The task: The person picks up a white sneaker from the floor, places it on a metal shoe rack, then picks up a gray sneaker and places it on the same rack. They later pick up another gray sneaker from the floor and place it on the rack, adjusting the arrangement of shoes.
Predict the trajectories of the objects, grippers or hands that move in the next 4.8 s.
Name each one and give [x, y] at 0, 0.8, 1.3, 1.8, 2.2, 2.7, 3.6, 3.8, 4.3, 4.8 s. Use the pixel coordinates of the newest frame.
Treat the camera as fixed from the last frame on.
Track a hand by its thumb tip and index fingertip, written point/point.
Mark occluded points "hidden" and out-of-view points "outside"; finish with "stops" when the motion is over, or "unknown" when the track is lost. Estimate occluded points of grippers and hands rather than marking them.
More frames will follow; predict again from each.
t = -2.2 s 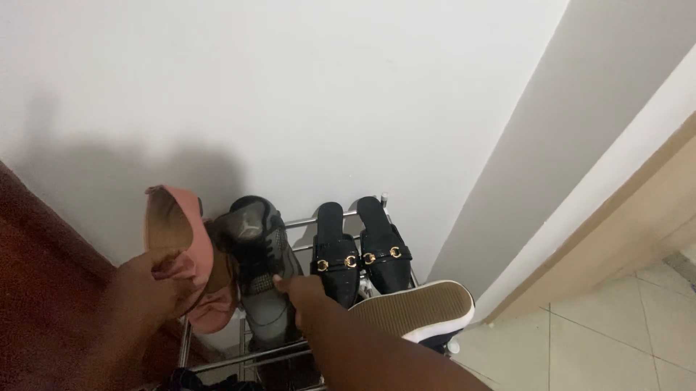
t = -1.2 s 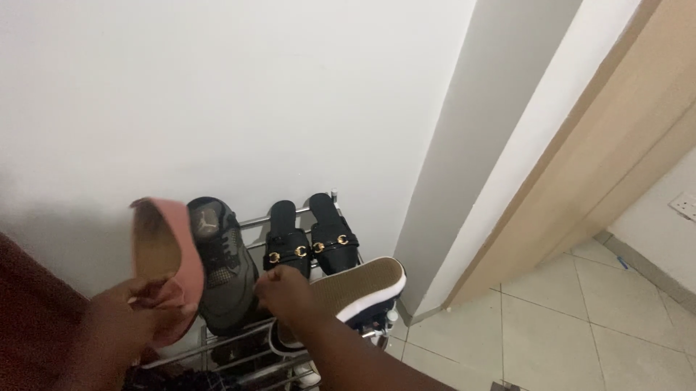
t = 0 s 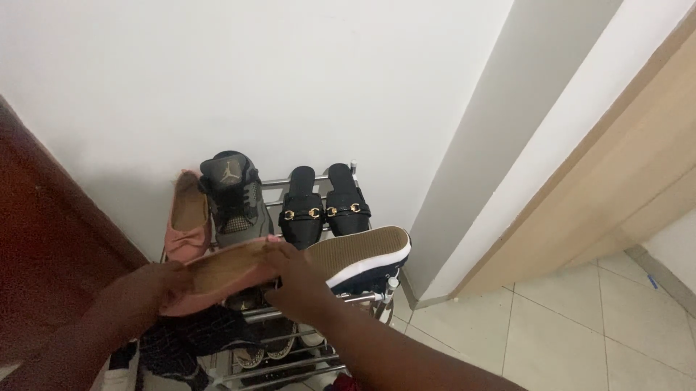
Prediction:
pink ballet flat with bow: [221, 276] [206, 293] [206, 307] stops
pink ballet flat with bow: [187, 218] [187, 218] [184, 215] [171, 222] stops
gray Jordan sneaker: [237, 206] [237, 206] [237, 206] [216, 209] [227, 208] [226, 209] [232, 205] [230, 204] [233, 212] [222, 217]
left hand: [177, 298]/[191, 292] [157, 295]/[189, 275] [190, 258]/[181, 235] [252, 251]/[200, 201] [258, 255]/[207, 203] [249, 252]/[223, 216] [255, 261]/[230, 228] [250, 258]/[217, 215] [251, 263]/[228, 216] [215, 252]/[177, 231]
right hand: [274, 298]/[262, 258] [260, 295]/[258, 292] [234, 282]/[245, 265] [256, 275]/[252, 260] [264, 280]/[263, 264] [274, 275]/[268, 261] [286, 281]/[290, 253] [289, 283]/[289, 252] [291, 279]/[293, 255] [246, 268]/[244, 240]

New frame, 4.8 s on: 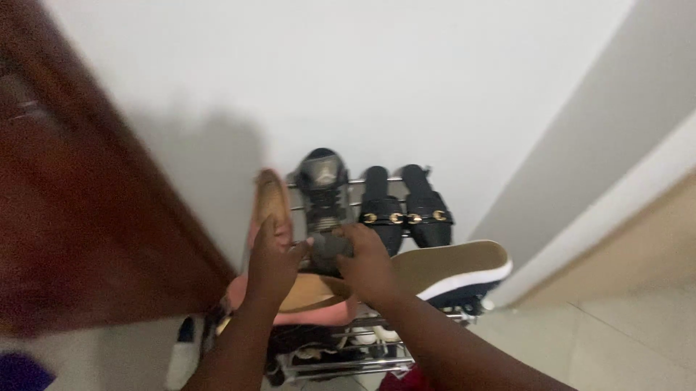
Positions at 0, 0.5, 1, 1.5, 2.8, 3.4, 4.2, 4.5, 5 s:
gray Jordan sneaker: [325, 209] [324, 227] [324, 227] [324, 227] hidden hidden hidden hidden hidden
left hand: [311, 241]/[272, 218] [227, 288]/[201, 264] outside outside outside outside outside outside outside
right hand: [341, 260]/[339, 232] [284, 269]/[278, 244] [127, 350]/[106, 320] outside outside outside outside outside outside

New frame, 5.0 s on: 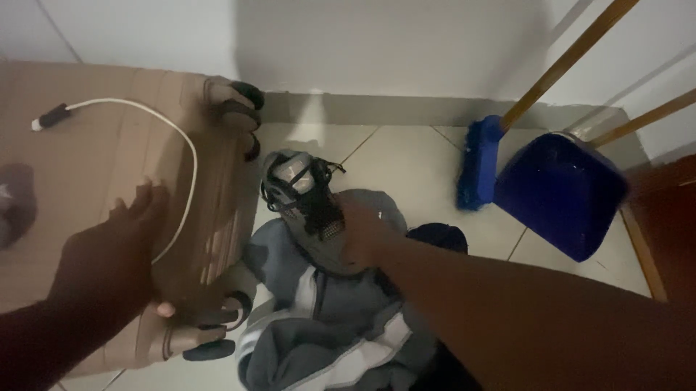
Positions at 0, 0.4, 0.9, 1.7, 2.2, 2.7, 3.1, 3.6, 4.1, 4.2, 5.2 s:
gray Jordan sneaker: [308, 209] [308, 209] [310, 210] [316, 225] [324, 232] [315, 233] [318, 235] [284, 260] [237, 261] [243, 267] [290, 204]
left hand: [161, 310]/[159, 186] [167, 312]/[163, 189] [167, 308]/[165, 183] [176, 315]/[171, 195] [171, 321]/[170, 193] [165, 318]/[162, 193] [157, 307]/[162, 199] [159, 306]/[161, 198] [162, 315]/[161, 236] [162, 315]/[161, 241] [276, 246]/[271, 220]
right hand: [344, 257]/[339, 199] [301, 218]/[292, 182] [326, 219]/[304, 190] [322, 227]/[311, 208] [307, 223]/[313, 213] [322, 247]/[308, 217] [322, 241]/[323, 226] [318, 212]/[335, 222] [305, 231]/[314, 229] [307, 240]/[312, 239] [346, 221]/[323, 212]

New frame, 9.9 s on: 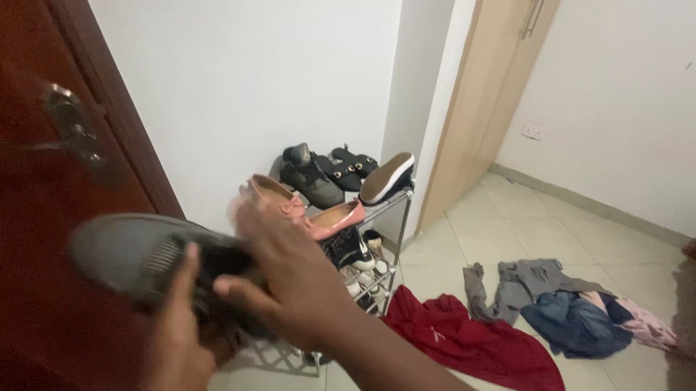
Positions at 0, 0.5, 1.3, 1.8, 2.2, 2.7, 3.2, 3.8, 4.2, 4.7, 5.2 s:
gray Jordan sneaker: [179, 274] [186, 266] [256, 279] [244, 301] [255, 296] [257, 304] [264, 310] [238, 320] [224, 341] [249, 305] [294, 274]
left hand: [191, 259]/[210, 268] [142, 257]/[162, 248] [215, 289]/[201, 297] [255, 245]/[261, 236] [244, 286]/[244, 277] [244, 283]/[243, 285] [256, 310]/[258, 298] [255, 242]/[227, 254] [251, 272]/[247, 282] [216, 285]/[218, 279] [240, 278]/[237, 267]
right hand: [228, 283]/[251, 206] [228, 326]/[268, 212] [248, 305]/[291, 256] [226, 345]/[269, 262] [239, 346]/[269, 270] [243, 354]/[276, 279] [254, 358]/[276, 289] [249, 377]/[264, 307] outside/[257, 334] [273, 359]/[285, 299] [305, 315]/[331, 270]

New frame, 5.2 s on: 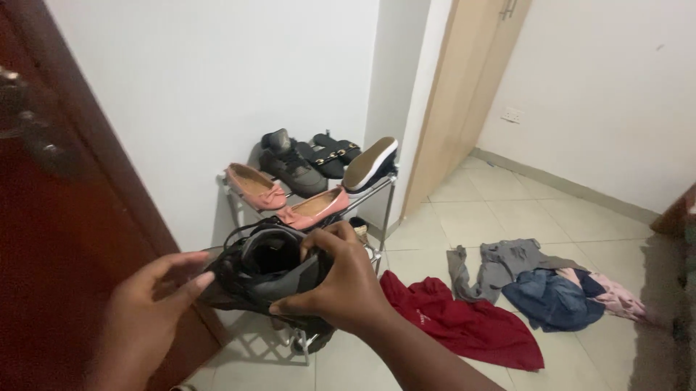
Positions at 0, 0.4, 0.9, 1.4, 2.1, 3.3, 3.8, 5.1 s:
pink ballet flat with bow: [256, 187] [256, 187] [256, 187] hidden hidden [284, 221] [275, 195] [337, 201]
gray Jordan sneaker: [264, 272] [316, 230] [370, 218] [274, 186] [263, 174] [243, 172] [248, 168] [257, 188]
left hand: [209, 277]/[206, 264] [291, 284]/[266, 225] [341, 271]/[316, 238] [299, 205]/[251, 221] [254, 197]/[262, 201] [239, 189]/[244, 201] [257, 186]/[258, 198] [254, 206]/[258, 214]
right hand: [277, 315]/[305, 266] [354, 247]/[362, 201] [424, 201]/[415, 157] [318, 169]/[334, 163] [288, 167]/[282, 167] [293, 233]/[286, 224] [289, 220]/[282, 208] [295, 241]/[300, 223]

